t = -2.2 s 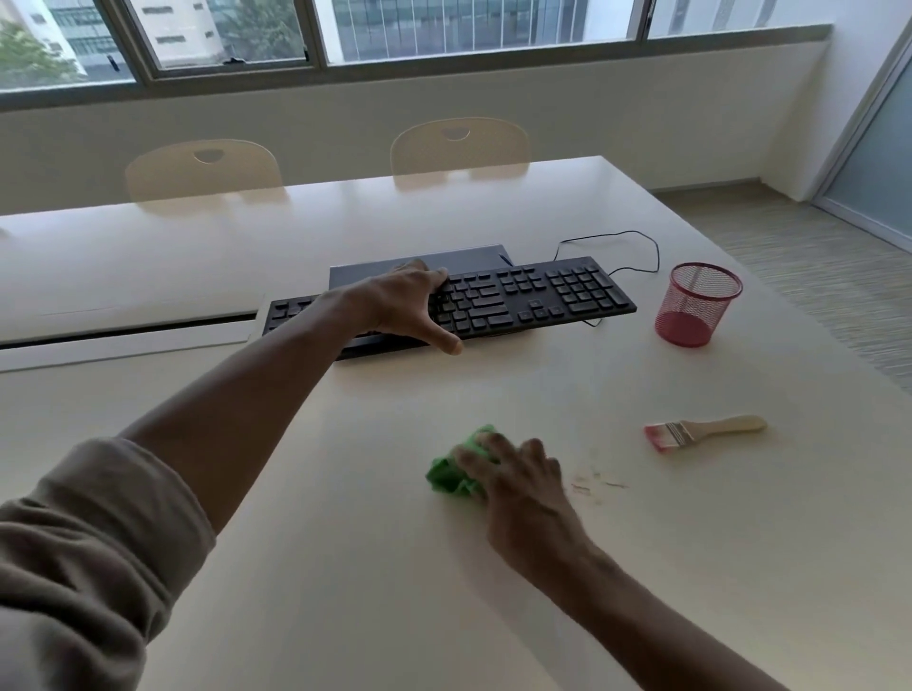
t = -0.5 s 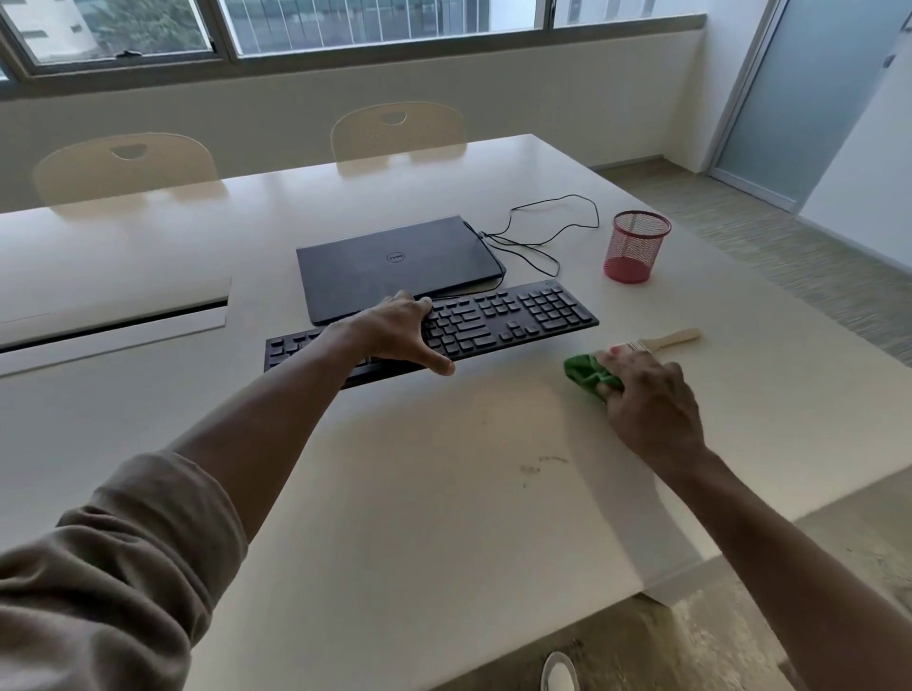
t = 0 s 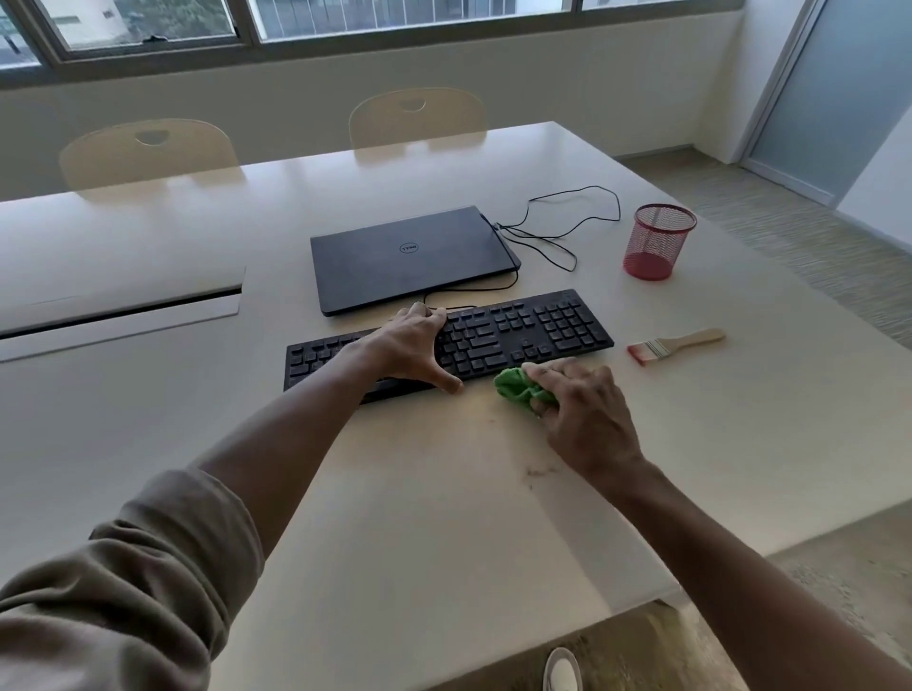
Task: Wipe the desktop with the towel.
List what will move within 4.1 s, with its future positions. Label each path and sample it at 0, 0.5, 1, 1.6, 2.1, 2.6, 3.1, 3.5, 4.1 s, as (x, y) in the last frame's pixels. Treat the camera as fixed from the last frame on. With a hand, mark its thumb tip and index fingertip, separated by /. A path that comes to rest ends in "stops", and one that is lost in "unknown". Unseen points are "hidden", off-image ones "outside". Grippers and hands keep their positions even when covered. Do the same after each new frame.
green towel: (523, 388) (494, 413) (441, 417) (560, 400) (503, 568) (497, 550) (636, 486) (536, 492) (446, 518)
left hand: (463, 390)/(442, 316) (467, 392)/(432, 308) (368, 461)/(346, 420) (375, 471)/(343, 426) (373, 474)/(340, 431) (372, 492)/(338, 446) (373, 492)/(339, 446) (372, 491)/(339, 444) (367, 487)/(338, 443)
right hand: (542, 390)/(534, 352) (514, 411)/(493, 379) (457, 409)/(427, 390) (579, 403)/(565, 374) (542, 580)/(490, 560) (522, 543)/(485, 522) (669, 484)/(641, 451) (559, 488)/(547, 438) (478, 518)/(439, 490)

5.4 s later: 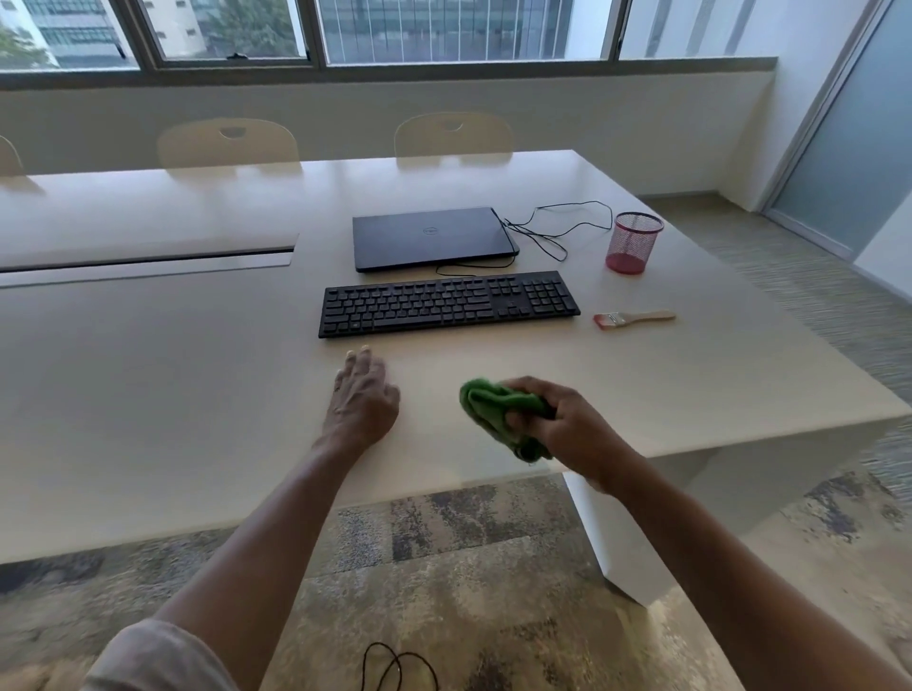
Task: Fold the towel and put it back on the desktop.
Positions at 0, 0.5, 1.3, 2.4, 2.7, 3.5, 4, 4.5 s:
green towel: (506, 417) (522, 357) (644, 292) (678, 285) stops
left hand: (389, 382)/(377, 351) (506, 354)/(505, 353) (645, 284)/(626, 281) (672, 275)/(641, 288) (667, 266)/(639, 285) (646, 314)/(636, 297) (640, 311)/(624, 313) (632, 306)/(628, 305)
right hand: (509, 417)/(490, 393) (536, 332)/(517, 344) (646, 277)/(660, 274) (691, 271)/(698, 273) (691, 261)/(711, 264) (649, 309)/(646, 300) (654, 309)/(653, 302) (651, 295)/(665, 286)

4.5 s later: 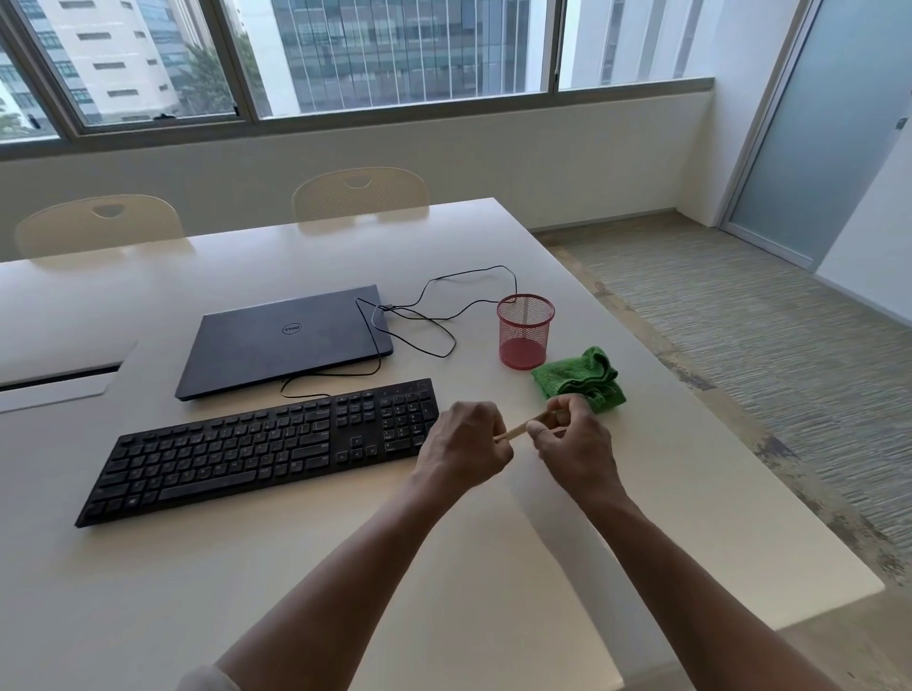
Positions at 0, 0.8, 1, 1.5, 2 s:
wooden-handled paintbrush: (506, 435) (530, 314) (535, 273) (528, 299) (527, 314)
left hand: (504, 440)/(501, 436) (523, 319)/(521, 311) (514, 285)/(506, 267) (509, 300)/(506, 282) (515, 304)/(508, 290)
right hand: (532, 419)/(548, 405) (539, 289)/(540, 279) (549, 250)/(550, 237) (532, 278)/(537, 269) (526, 284)/(531, 280)

